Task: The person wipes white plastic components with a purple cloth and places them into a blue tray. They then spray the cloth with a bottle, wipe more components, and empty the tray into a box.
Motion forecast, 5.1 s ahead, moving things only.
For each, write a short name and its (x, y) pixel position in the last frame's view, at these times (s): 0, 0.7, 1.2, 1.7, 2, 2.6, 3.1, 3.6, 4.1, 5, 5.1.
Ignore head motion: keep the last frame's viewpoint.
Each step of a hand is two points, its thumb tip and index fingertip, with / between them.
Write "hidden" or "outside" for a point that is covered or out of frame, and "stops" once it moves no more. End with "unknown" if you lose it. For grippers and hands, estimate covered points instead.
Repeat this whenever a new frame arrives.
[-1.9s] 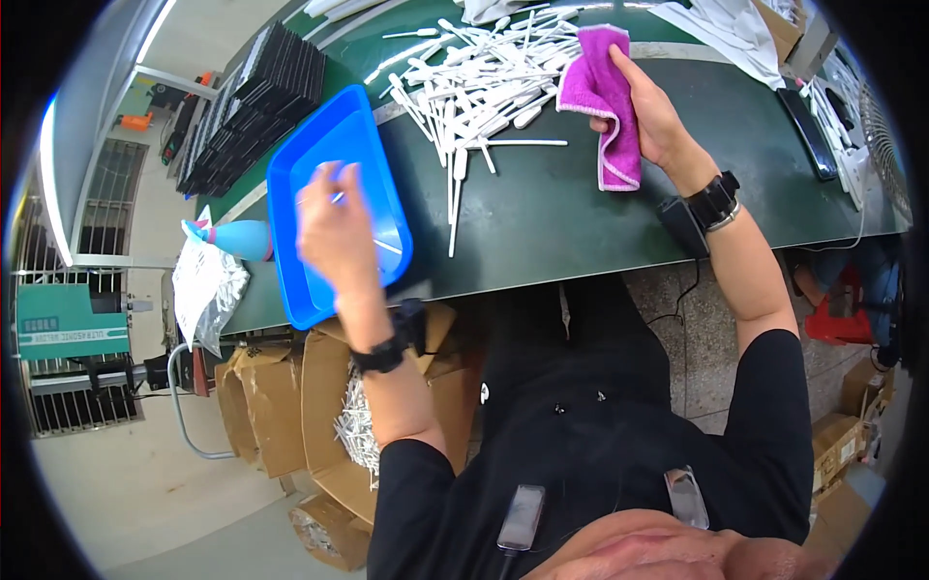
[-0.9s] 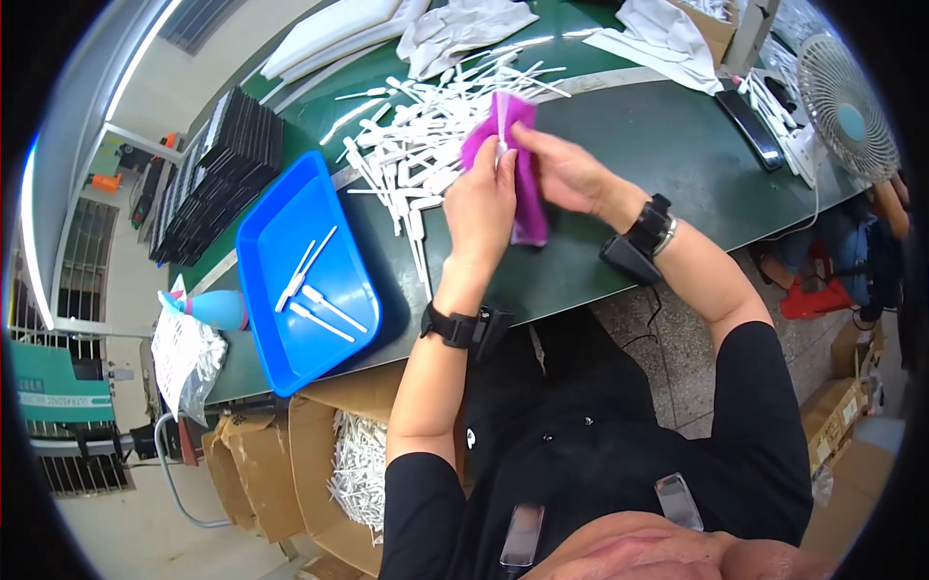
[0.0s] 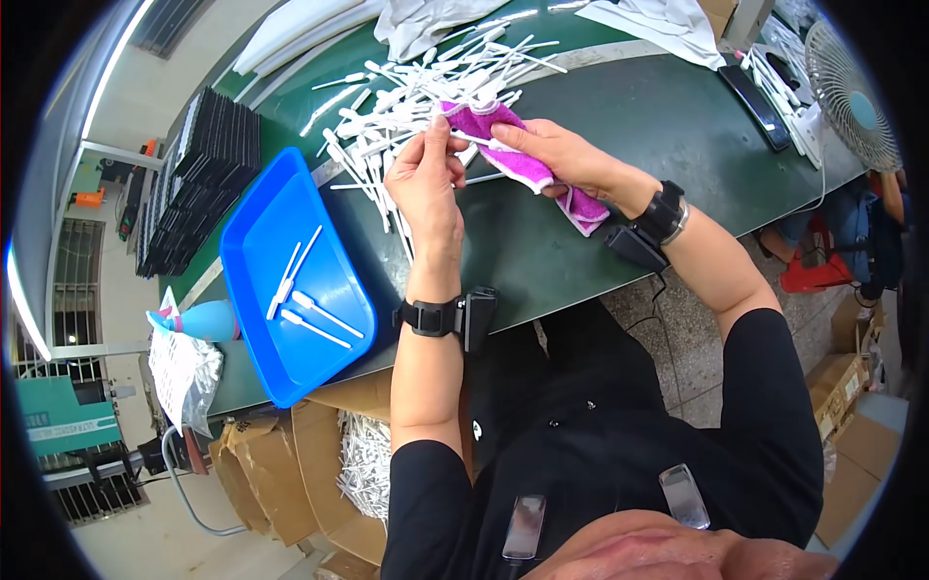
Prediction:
purple cloth: (511, 152) (519, 157) (510, 158) (546, 125) (518, 114) (598, 104) (554, 114) (542, 127) (572, 98) (546, 127) (582, 114)
white plastic component: (479, 142) (455, 136) (449, 141) (441, 118) (500, 144) (434, 207) (283, 275) stops
white plastic component: (413, 240) (413, 240) (413, 240) (413, 240) (413, 240) (412, 239) (410, 238) (478, 178) (463, 151) (518, 157) (539, 154)
left hand: (431, 120)/(449, 135) (433, 119)/(450, 133) (392, 125)/(410, 135) (460, 120)/(477, 123) (520, 142)/(529, 157) (434, 245)/(419, 253) (414, 221)/(396, 231) (441, 154)/(450, 157) (436, 160)/(432, 153) (522, 173)/(511, 175) (527, 176)/(515, 178)
right hand: (501, 129)/(500, 157) (513, 140)/(487, 168) (507, 123)/(488, 130) (543, 87)/(522, 102) (526, 95)/(509, 114) (601, 53)/(587, 63) (565, 63)/(533, 73) (550, 69)/(519, 85) (588, 51)/(556, 59) (549, 87)/(535, 98) (574, 66)/(565, 77)

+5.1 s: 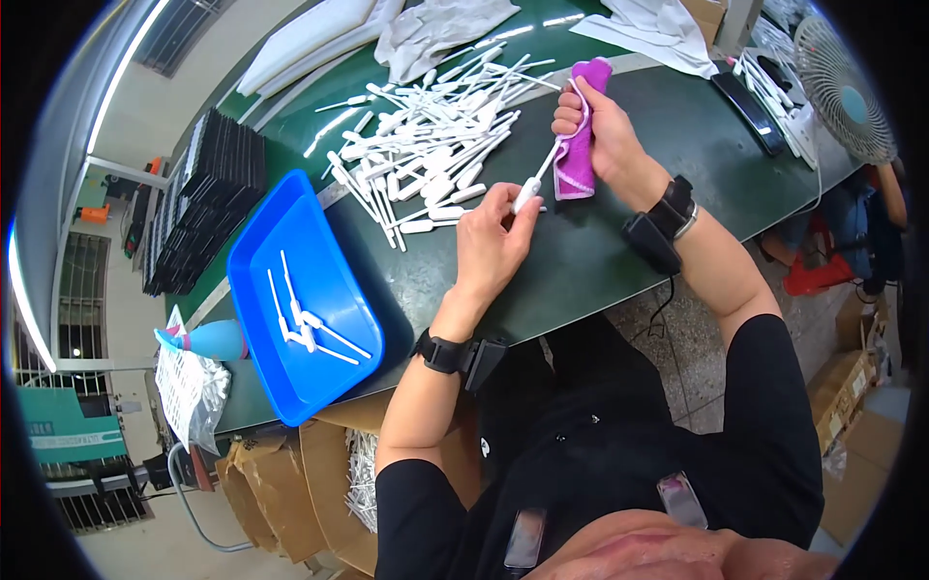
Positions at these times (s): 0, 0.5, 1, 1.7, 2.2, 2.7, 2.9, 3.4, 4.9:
purple cloth: (579, 133) (522, 165) (584, 123) (560, 132) (554, 133) (543, 138) (494, 162) (518, 151) (549, 133)
white plastic component: (539, 175) (482, 226) (484, 218) (340, 337) stops
white plastic component: (433, 225) (433, 225) (433, 225) (409, 226) (458, 176) (454, 163) (493, 167) (511, 186) (329, 331)
white plastic component: (464, 213) (464, 213) (464, 213) (464, 213) (464, 213) (464, 213) (464, 213) (464, 213) (433, 223)
left hand: (528, 197)/(517, 199) (460, 174)/(475, 181) (481, 231)/(479, 227) (414, 231)/(411, 215) (462, 186)/(479, 187) (446, 182)/(468, 185) (492, 189)/(511, 198) (524, 202)/(507, 216) (420, 232)/(413, 219)
right hand: (570, 86)/(562, 97) (505, 138)/(496, 158) (570, 77)/(551, 96) (557, 75)/(534, 101) (563, 89)/(536, 96) (556, 94)/(524, 104) (522, 123)/(491, 148) (528, 118)/(511, 131) (534, 97)/(532, 121)

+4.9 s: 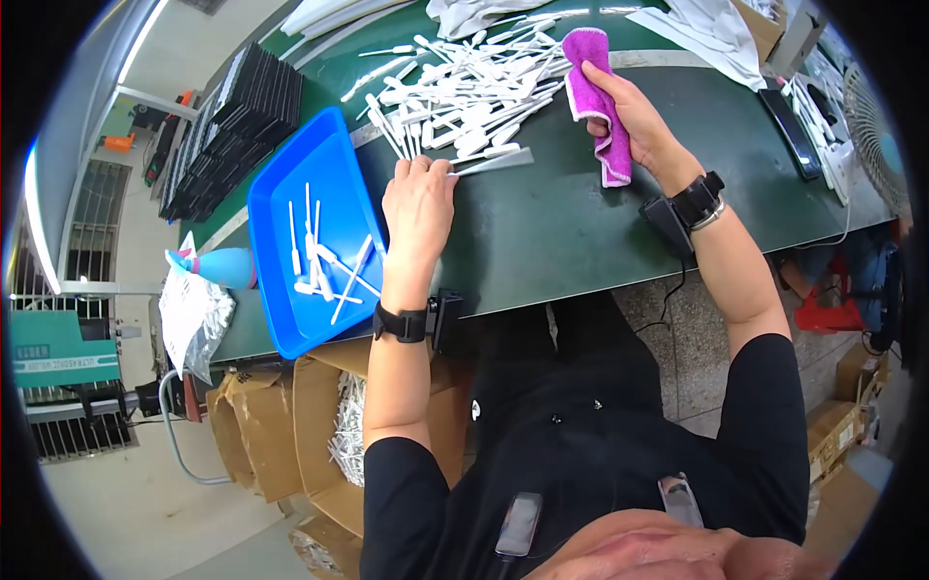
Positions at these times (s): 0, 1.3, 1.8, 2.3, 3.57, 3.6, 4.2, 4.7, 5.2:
purple cloth: (597, 104) (598, 121) (554, 132) (544, 166) (595, 100) stops
white plastic component: (467, 170) (582, 161) (543, 115) (479, 147) (289, 277) stops
white plastic component: (497, 141) (497, 141) (497, 141) hidden (503, 185) (503, 186) (490, 148) (490, 101) (472, 105)
left hand: (452, 179)/(447, 166) (579, 166)/(586, 183) (548, 142)/(550, 158) (413, 123)/(435, 127) (515, 176)/(491, 176) (515, 178)/(490, 178) (514, 155)/(498, 140) (480, 126)/(484, 110) (466, 128)/(471, 113)
right hand: (587, 66)/(581, 90) (586, 87)/(574, 108) (557, 96)/(544, 116) (530, 176)/(539, 189) (586, 64)/(584, 96) (585, 64)/(583, 96) (580, 66)/(577, 96) (584, 67)/(578, 99) (601, 59)/(572, 83)

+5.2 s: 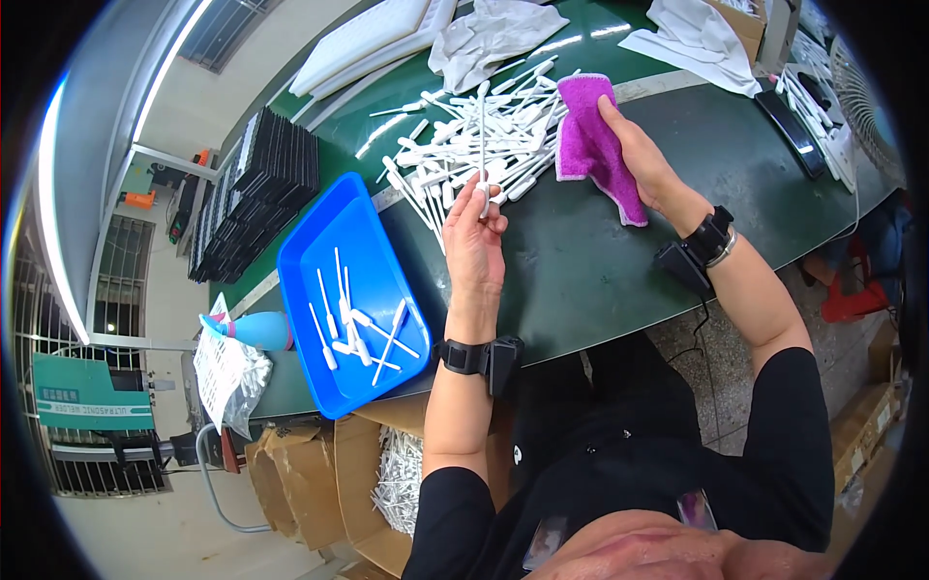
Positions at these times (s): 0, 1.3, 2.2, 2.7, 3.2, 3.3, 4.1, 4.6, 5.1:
purple cloth: (594, 145) (563, 216) (577, 166) (610, 137) (564, 189) (581, 166) (563, 176) (560, 211) (602, 155)
white plastic component: (483, 167) (526, 201) (330, 306) (351, 334) hidden hidden hidden hidden hidden
white plastic component: hidden hidden (506, 191) (499, 198) (541, 167) (569, 165) (527, 185) (515, 199) (509, 192)
left hand: (480, 189)/(483, 172) (494, 177)/(514, 182) (283, 288)/(297, 289) (498, 203)/(479, 203) (550, 189)/(563, 193) (567, 198)/(583, 207) (525, 185)/(529, 186) (478, 179)/(500, 178) (510, 182)/(523, 170)
right hand: (599, 102)/(575, 129) (546, 209)/(551, 233) (566, 155)/(555, 166) (612, 90)/(586, 114) (565, 153)/(544, 181) (566, 147)/(549, 176) (555, 164)/(557, 193) (540, 207)/(546, 227) (583, 126)/(577, 161)

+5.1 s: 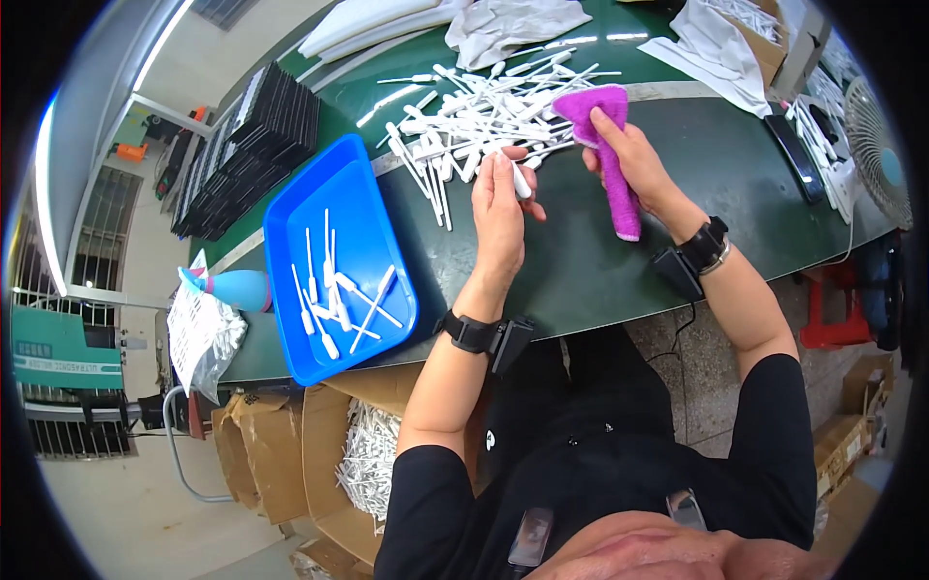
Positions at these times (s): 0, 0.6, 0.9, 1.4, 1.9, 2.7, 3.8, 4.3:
purple cloth: (607, 145) (600, 143) (598, 138) (607, 135) (612, 133) (622, 128) (605, 125) (611, 142)
white plastic component: (511, 168) (530, 146) (534, 145) (578, 193) (410, 239) (323, 260) stops
white plastic component: hidden hidden hidden (534, 160) (534, 160) (534, 163) (504, 158) (597, 180)
left hand: (513, 158)/(526, 149) (525, 168)/(535, 150) (523, 169)/(532, 150) (569, 209)/(573, 194) (393, 270)/(389, 252) (529, 177)/(510, 172) (503, 164)/(512, 161) (596, 202)/(588, 221)
right hand: (592, 114)/(581, 148) (592, 108)/(577, 142) (605, 101)/(571, 124) (621, 98)/(602, 111) (608, 102)/(591, 113) (627, 94)/(605, 99) (619, 98)/(592, 101) (618, 113)/(601, 127)

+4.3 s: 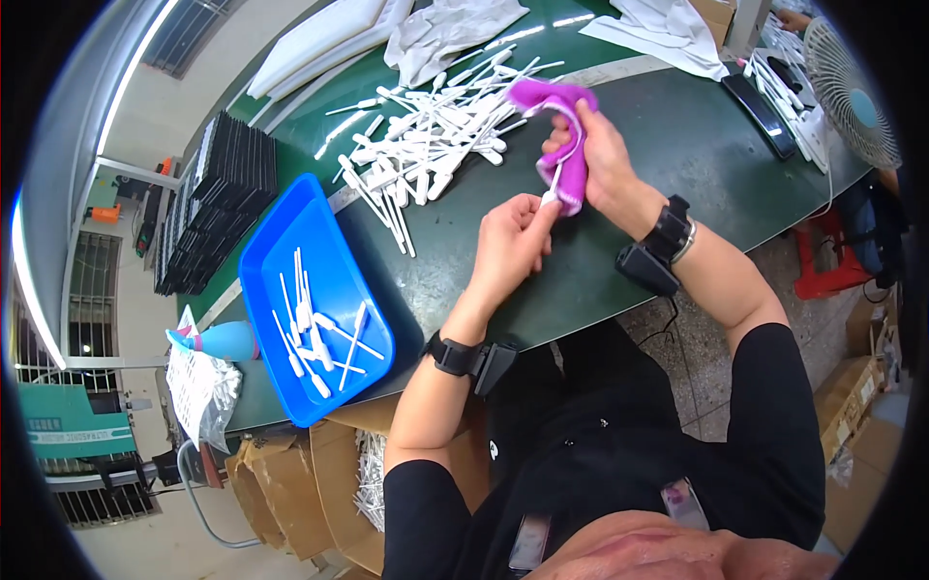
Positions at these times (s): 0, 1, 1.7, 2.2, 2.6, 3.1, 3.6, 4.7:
purple cloth: (566, 139) (497, 204) (533, 122) (539, 125) (508, 150) (509, 142) (526, 141) (486, 200)
white plastic component: (555, 183) (388, 224) hidden hidden hidden hidden hidden hidden
white plastic component: hidden (426, 223) (447, 200) (433, 174) (470, 178) (460, 178) (523, 199) (457, 205)
left hand: (557, 206)/(553, 225) (332, 224)/(356, 224) (430, 220)/(417, 217) (435, 186)/(438, 176) (467, 190)/(479, 184) (461, 187)/(470, 178) (514, 202)/(520, 214) (433, 195)/(453, 201)
right hand: (568, 108)/(553, 126) (502, 183)/(505, 201) (551, 95)/(539, 127) (557, 93)/(532, 120) (532, 120)/(496, 140) (511, 126)/(485, 129) (518, 119)/(503, 132) (486, 208)/(484, 210)

